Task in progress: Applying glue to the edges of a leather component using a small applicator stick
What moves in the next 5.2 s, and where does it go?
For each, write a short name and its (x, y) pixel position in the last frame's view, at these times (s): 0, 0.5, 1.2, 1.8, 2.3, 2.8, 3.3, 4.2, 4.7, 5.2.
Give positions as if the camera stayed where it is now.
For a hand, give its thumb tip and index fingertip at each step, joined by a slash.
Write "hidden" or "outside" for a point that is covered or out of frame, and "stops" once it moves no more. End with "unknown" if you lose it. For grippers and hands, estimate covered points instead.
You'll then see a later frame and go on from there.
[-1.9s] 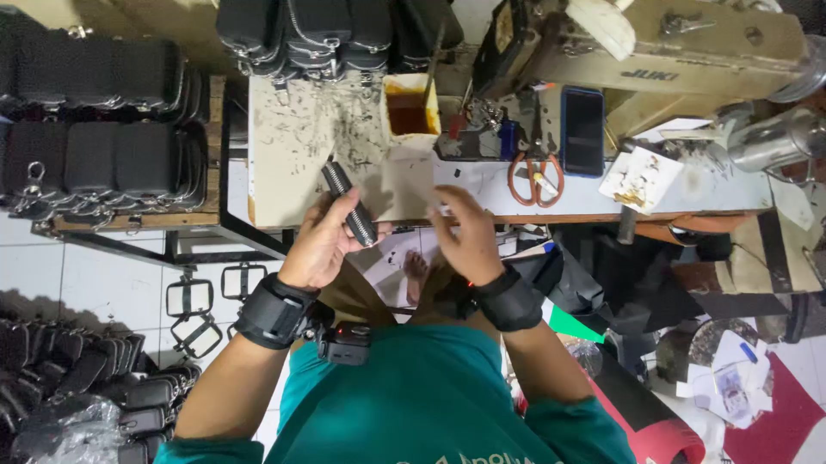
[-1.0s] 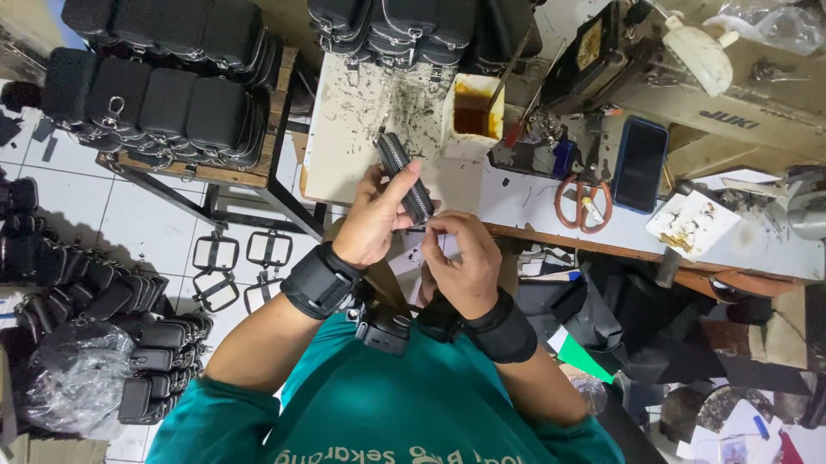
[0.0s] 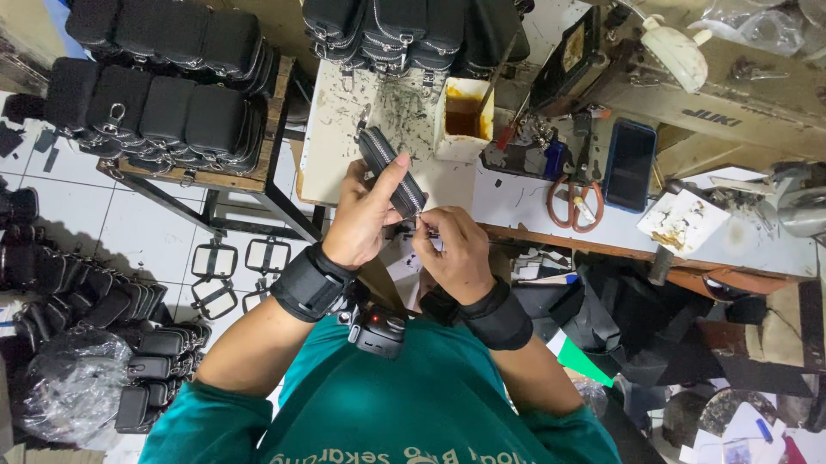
black zippered pouch with white lining: (392, 173) (398, 164) (409, 173) (430, 183) (433, 180) (427, 166) (420, 175) (448, 177) (433, 178) (404, 183)
left hand: (403, 158)/(388, 164) (412, 145)/(399, 150) (429, 166)/(404, 154) (436, 233)/(429, 164) (426, 212)/(441, 170) (438, 202)/(445, 213) (431, 211)/(440, 228) (436, 206)/(434, 215) (426, 219)/(431, 230) (418, 211)/(427, 216)
right hand: (422, 218)/(422, 216) (427, 216)/(432, 209) (430, 218)/(447, 189) (457, 226)/(455, 204) (442, 211)/(444, 181) (446, 206)/(461, 183) (445, 207)/(449, 192) (448, 202)/(436, 211) (456, 205)/(441, 216) (434, 211)/(440, 189)

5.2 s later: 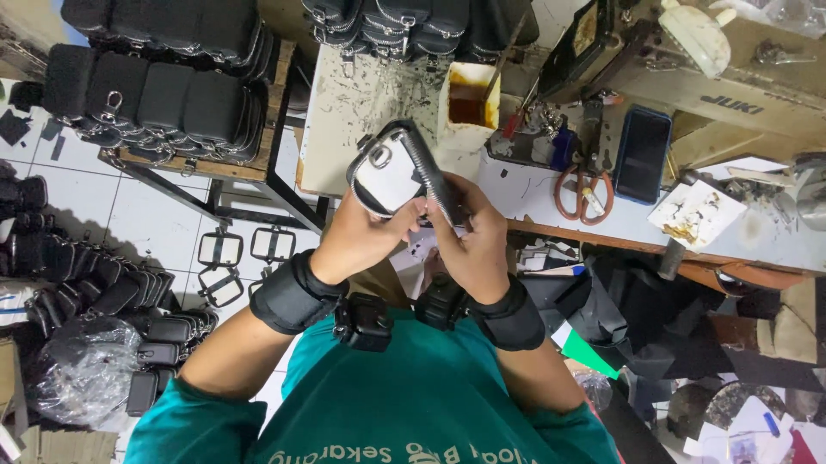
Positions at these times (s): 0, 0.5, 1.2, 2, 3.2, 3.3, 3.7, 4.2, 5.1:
black zippered pouch with white lining: (404, 171) (406, 169) (430, 167) (449, 166) (444, 163) (435, 167) (423, 179) (422, 188) (429, 195)
left hand: (418, 200)/(427, 206) (423, 201)/(425, 197) (419, 212)/(400, 225) (408, 205)/(423, 203) (412, 216)/(425, 220) (414, 212)/(431, 207) (420, 206)/(430, 201) (400, 184)/(404, 177) (411, 188)/(409, 138)
right hand: (435, 200)/(441, 177) (437, 201)/(444, 181) (433, 175)/(421, 169) (442, 188)/(443, 191) (435, 198)/(443, 200) (429, 197)/(440, 205) (426, 225)/(438, 222) (442, 215)/(442, 196) (440, 225)/(459, 161)

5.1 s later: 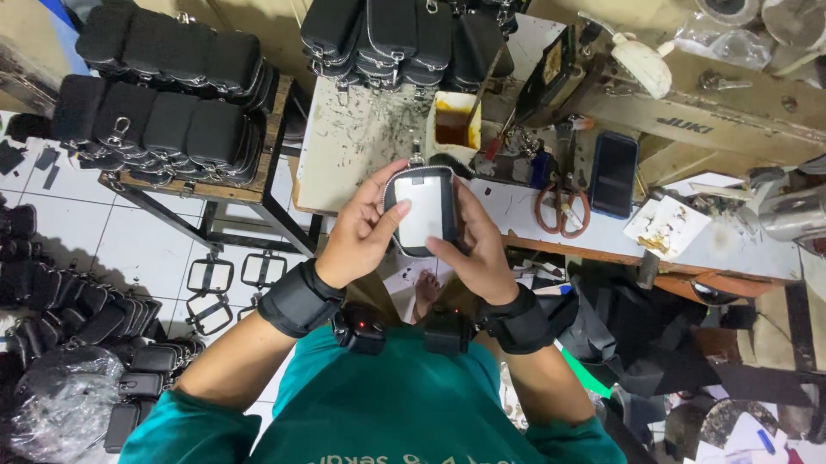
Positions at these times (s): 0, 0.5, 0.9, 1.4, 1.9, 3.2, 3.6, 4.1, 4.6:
black zippered pouch with white lining: (421, 210) (419, 224) (416, 219) (412, 217) (399, 227) (430, 189) (428, 192) (404, 185) (396, 177)
left hand: (403, 203)/(401, 158) (388, 181)/(397, 183) (386, 169)/(408, 177) (391, 189)/(388, 209) (373, 182)/(376, 207) (411, 226)/(398, 231) (394, 226)/(393, 232) (393, 206)/(394, 195) (387, 199)/(390, 192)
right hand: (432, 237)/(448, 178) (416, 224)/(425, 195) (414, 228)/(430, 197) (428, 224)/(441, 200) (448, 220)/(458, 200) (435, 209)/(435, 194) (431, 212)/(427, 197) (408, 249)/(431, 195) (421, 238)/(423, 230)

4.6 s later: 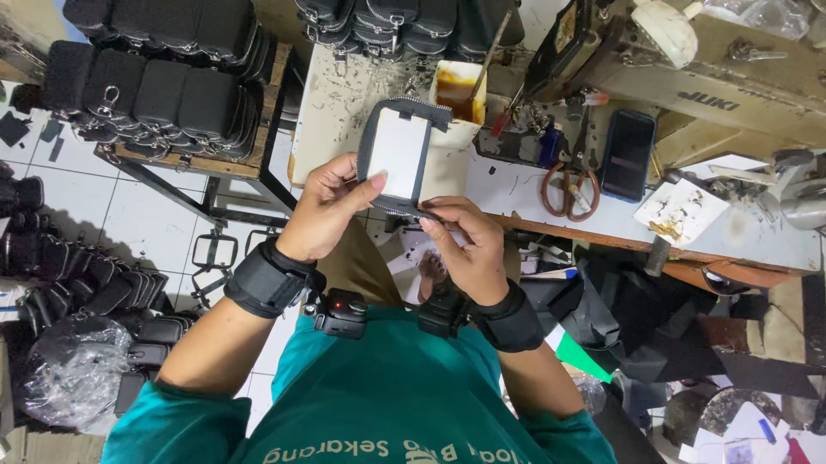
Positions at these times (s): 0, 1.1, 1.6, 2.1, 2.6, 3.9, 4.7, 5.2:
black zippered pouch with white lining: (398, 155) (398, 178) (399, 184) (407, 194) (411, 197) (404, 194) (413, 169) (391, 163)
left hand: (388, 177)/(391, 170) (377, 193)/(387, 183) (380, 195)/(383, 190) (389, 211)/(394, 202) (393, 216)/(398, 205) (376, 191)/(388, 157) (392, 168)/(389, 143) (376, 166)/(375, 150)
right hand: (423, 219)/(425, 211) (465, 183)/(470, 159) (449, 191)/(452, 162) (458, 191)/(461, 169) (465, 188)/(467, 167) (456, 192)/(452, 171) (431, 191)/(425, 180) (426, 206)/(426, 182)

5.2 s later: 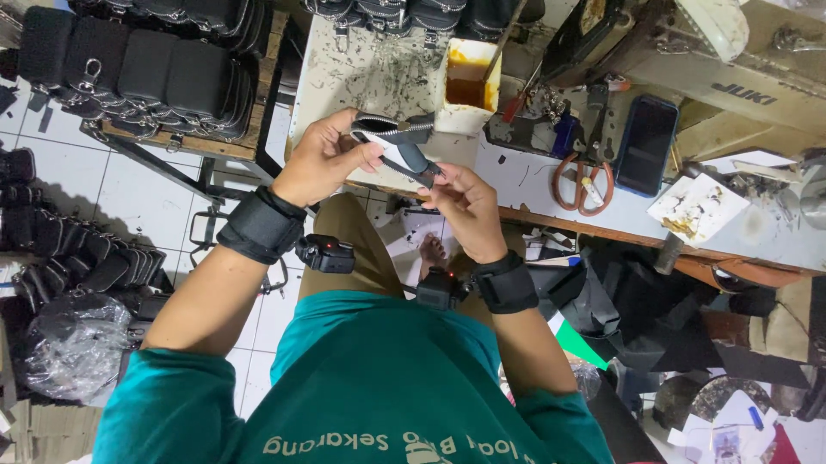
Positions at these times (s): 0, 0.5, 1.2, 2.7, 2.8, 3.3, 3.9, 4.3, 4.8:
black zippered pouch with white lining: (396, 146) (395, 146) (403, 146) (397, 141) (393, 138) (392, 140) (424, 160) (426, 168) (451, 155)
left hand: (380, 149)/(380, 130) (382, 148)/(382, 134) (386, 148)/(388, 134) (385, 143)/(386, 131) (381, 138)/(381, 130) (380, 138)/(380, 130) (410, 161)/(411, 139) (409, 149)/(414, 152) (403, 164)/(403, 163)
right hand: (431, 193)/(433, 167) (432, 190)/(434, 172) (432, 189)/(435, 174) (435, 188)/(439, 179) (434, 189)/(443, 178) (428, 190)/(433, 178) (423, 181)/(435, 157) (434, 186)/(440, 169) (452, 173)/(459, 157)

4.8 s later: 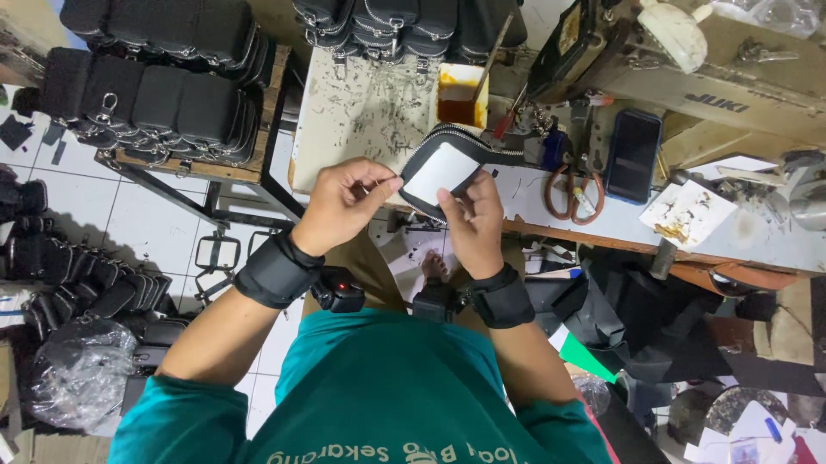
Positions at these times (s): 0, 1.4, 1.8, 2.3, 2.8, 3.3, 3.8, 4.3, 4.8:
black zippered pouch with white lining: (441, 171) (444, 170) (444, 170) (433, 167) (412, 158) (395, 152) (401, 151) (386, 141) (383, 145)
left hand: (396, 182)/(396, 181) (403, 191)/(400, 182) (393, 185)/(407, 169) (398, 171)/(394, 139) (433, 196)/(394, 124) (400, 180)/(393, 112) (403, 181)/(399, 112) (409, 173)/(390, 104) (409, 180)/(385, 107)
right hand: (443, 188)/(449, 173) (447, 193)/(448, 169) (451, 190)/(454, 171) (436, 189)/(447, 171) (421, 190)/(431, 160) (422, 201)/(424, 188) (413, 202)/(420, 202) (421, 200)/(420, 192) (422, 203)/(418, 193)

